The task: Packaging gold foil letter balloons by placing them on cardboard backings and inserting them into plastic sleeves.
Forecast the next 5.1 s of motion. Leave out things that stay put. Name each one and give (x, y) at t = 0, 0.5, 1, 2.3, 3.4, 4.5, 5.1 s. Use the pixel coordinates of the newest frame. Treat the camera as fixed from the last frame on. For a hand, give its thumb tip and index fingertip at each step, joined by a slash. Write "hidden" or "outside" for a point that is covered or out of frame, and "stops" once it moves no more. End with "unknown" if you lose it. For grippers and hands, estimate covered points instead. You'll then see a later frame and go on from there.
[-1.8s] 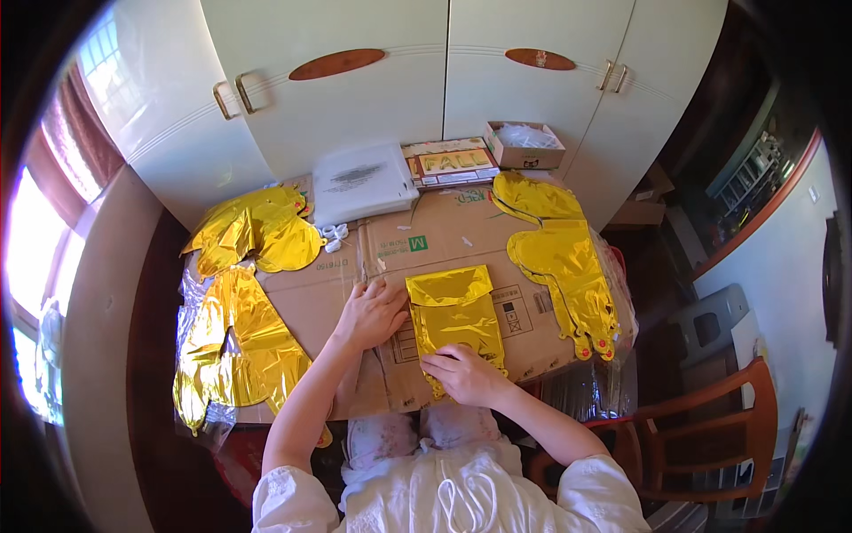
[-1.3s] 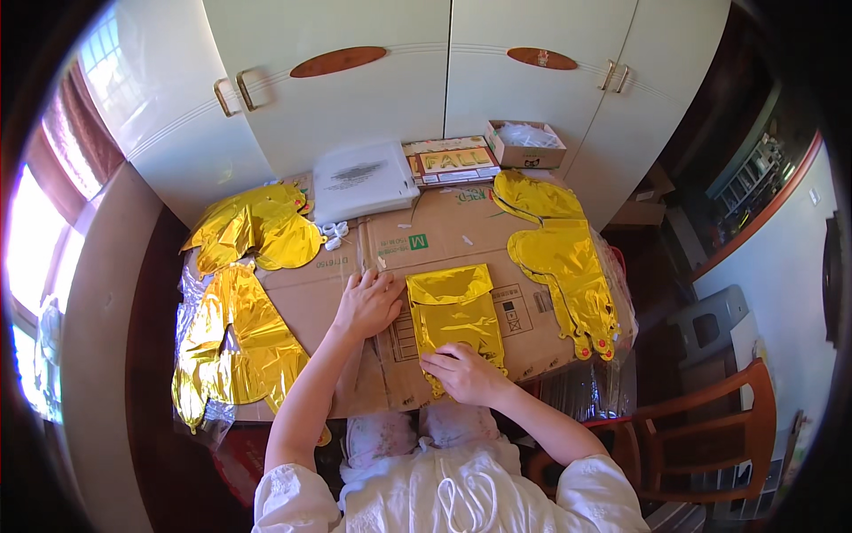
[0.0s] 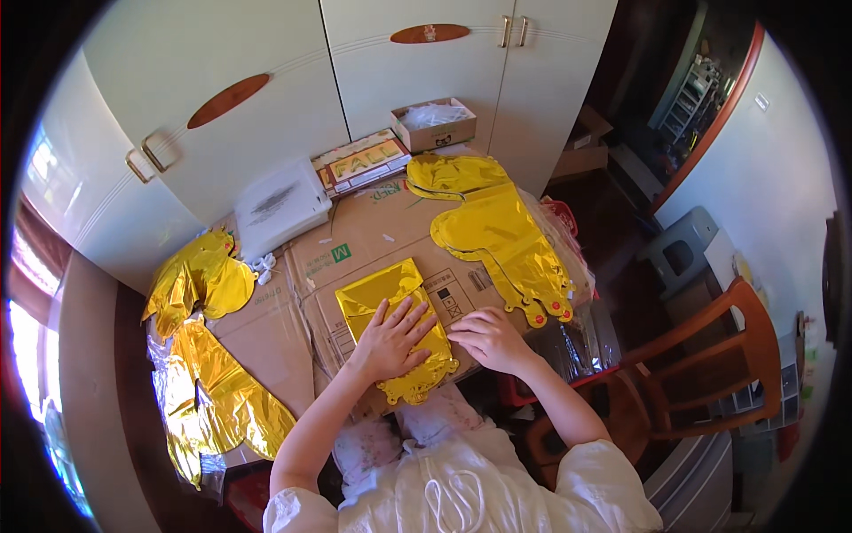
right hand: (464, 344)/(453, 337) (458, 334)/(446, 329) (448, 328)/(439, 319) (443, 335)/(426, 293) (407, 285)/(390, 267) (413, 262)/(405, 253) (408, 264)/(391, 254)

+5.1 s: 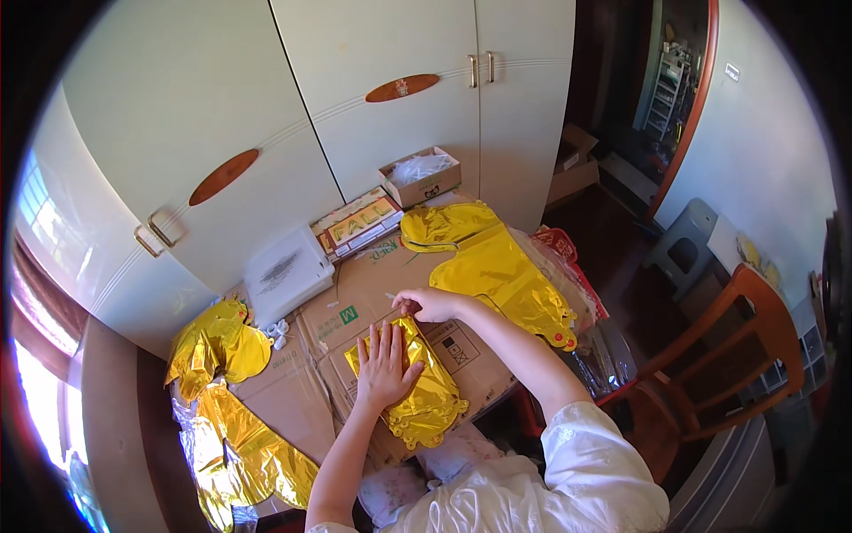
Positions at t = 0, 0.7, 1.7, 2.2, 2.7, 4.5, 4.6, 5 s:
right hand: (413, 317)/(396, 309) (409, 311)/(406, 311) (414, 315)/(405, 303) (420, 317)/(413, 310) (415, 311)/(410, 309) (416, 313)/(413, 307) (415, 312)/(412, 307) (418, 319)/(419, 321)

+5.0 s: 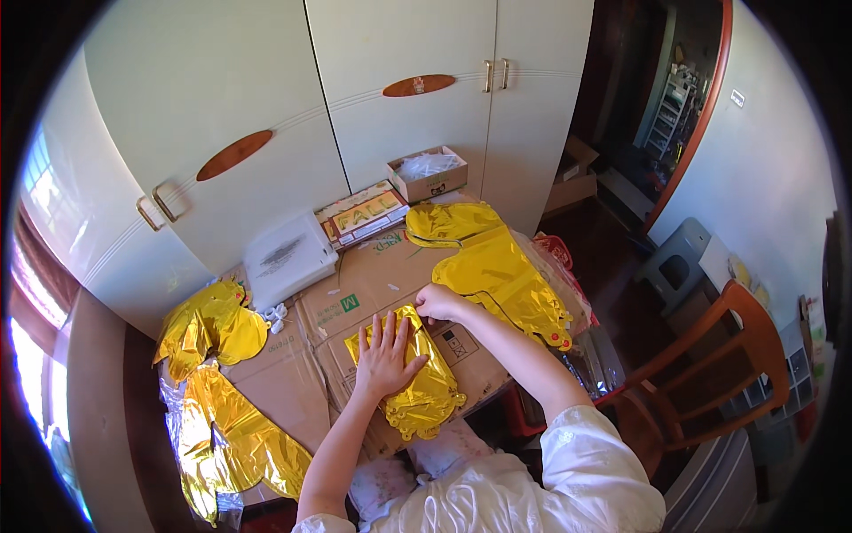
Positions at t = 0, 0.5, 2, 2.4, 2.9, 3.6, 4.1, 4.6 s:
folded gold foil balloon: (405, 369) (403, 370) (409, 372) (411, 371) (410, 371) (412, 372) (405, 373) (413, 391)
right hand: (417, 312)/(418, 314) (421, 311)/(420, 311) (421, 342)/(414, 327) (422, 341)/(413, 327) (431, 361)/(415, 326) (461, 386)/(414, 327) (472, 422)/(427, 376) (469, 416)/(446, 408)

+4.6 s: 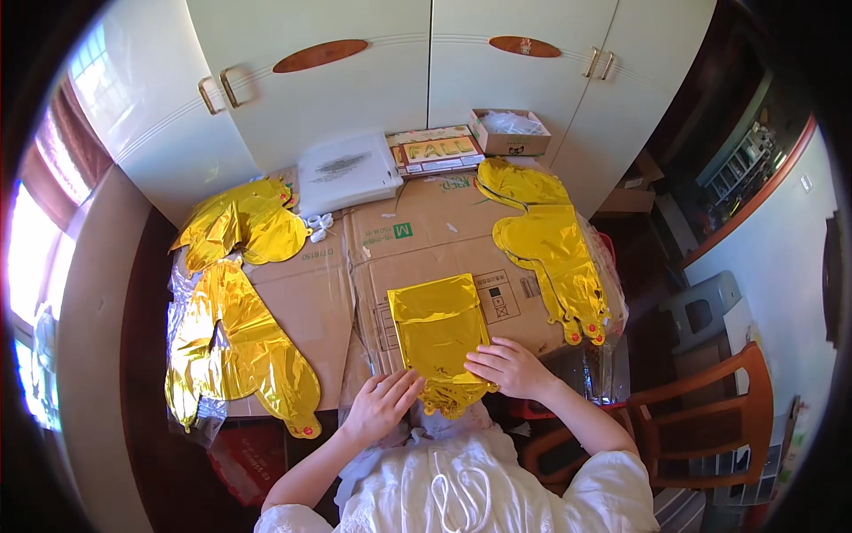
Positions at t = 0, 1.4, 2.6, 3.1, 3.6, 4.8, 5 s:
folded gold foil balloon: (442, 338) (435, 320) stops
left hand: (406, 403)/(417, 377) (410, 349)/(394, 336) (410, 346)/(394, 337) (402, 347)/(379, 335) (475, 395)/(449, 344) (472, 398)/(457, 345) unknown
right hand: (488, 380)/(469, 365) (475, 332)/(486, 335) (470, 326)/(473, 312) (467, 329)/(467, 307) (468, 330)/(467, 312) (478, 334)/(482, 326) (479, 335)/(481, 320)

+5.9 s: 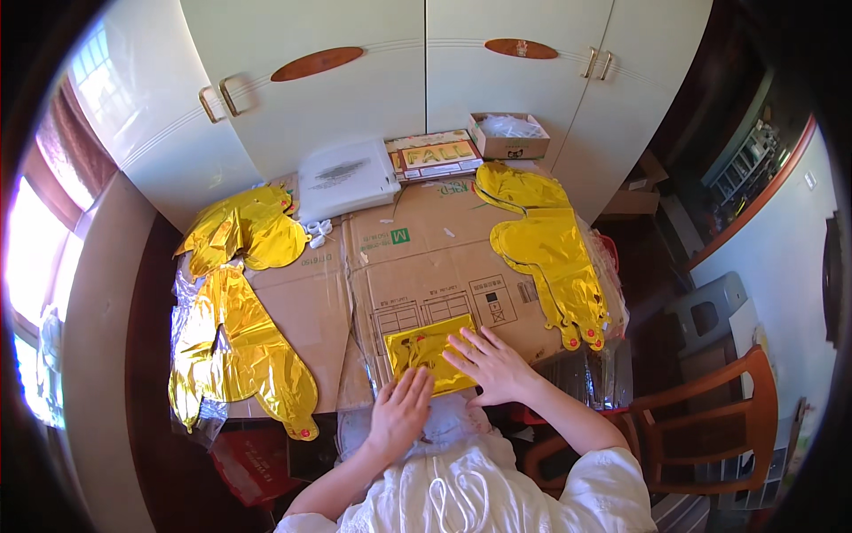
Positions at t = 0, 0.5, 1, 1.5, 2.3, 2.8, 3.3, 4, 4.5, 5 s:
folded gold foil balloon: (434, 354) (440, 373) (425, 314) (425, 320) (424, 323) (419, 323) (432, 321) (418, 324) (426, 323) (426, 323)
left hand: (427, 407)/(430, 377) (396, 389)/(400, 380) (388, 305)/(379, 314) (446, 332)/(418, 292) (424, 343)/(392, 298) (418, 315)/(397, 275) (430, 337)/(410, 293) (423, 345)/(393, 295) (385, 350)/(357, 304) (335, 372)/(320, 344)
right hand: (472, 398)/(447, 351) (480, 381)/(469, 371) (455, 297)/(463, 300) (454, 308)/(466, 295) (436, 331)/(443, 282) (436, 345)/(437, 287) (468, 296)/(466, 264) (431, 339)/(442, 286) (399, 254)/(398, 216) (440, 181)/(434, 169)

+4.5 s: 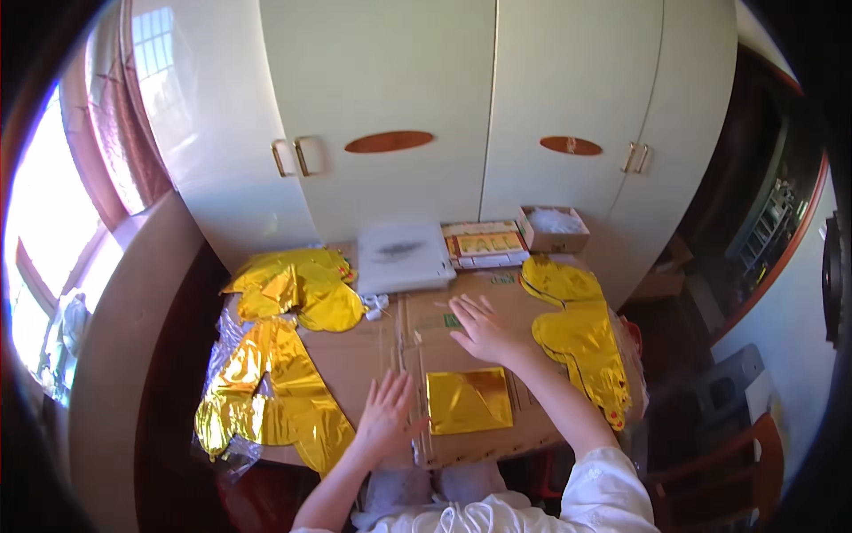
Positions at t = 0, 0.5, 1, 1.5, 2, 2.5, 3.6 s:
cardboard backing card printed FALL: (485, 241) (485, 241) (487, 243) (418, 297) (360, 353) (356, 381) (353, 398)
left hand: (429, 421)/(409, 378) (379, 435)/(369, 408) (410, 425)/(406, 398) (370, 340)/(357, 313) (344, 373)/(346, 365) (327, 385)/(332, 377) (323, 398)/(327, 388)
right hand: (451, 337)/(453, 302) (488, 270)/(483, 257) (500, 249)/(502, 251) (478, 318)/(473, 311) (402, 346)/(392, 325) (352, 330)/(349, 326) (355, 343)/(359, 340)

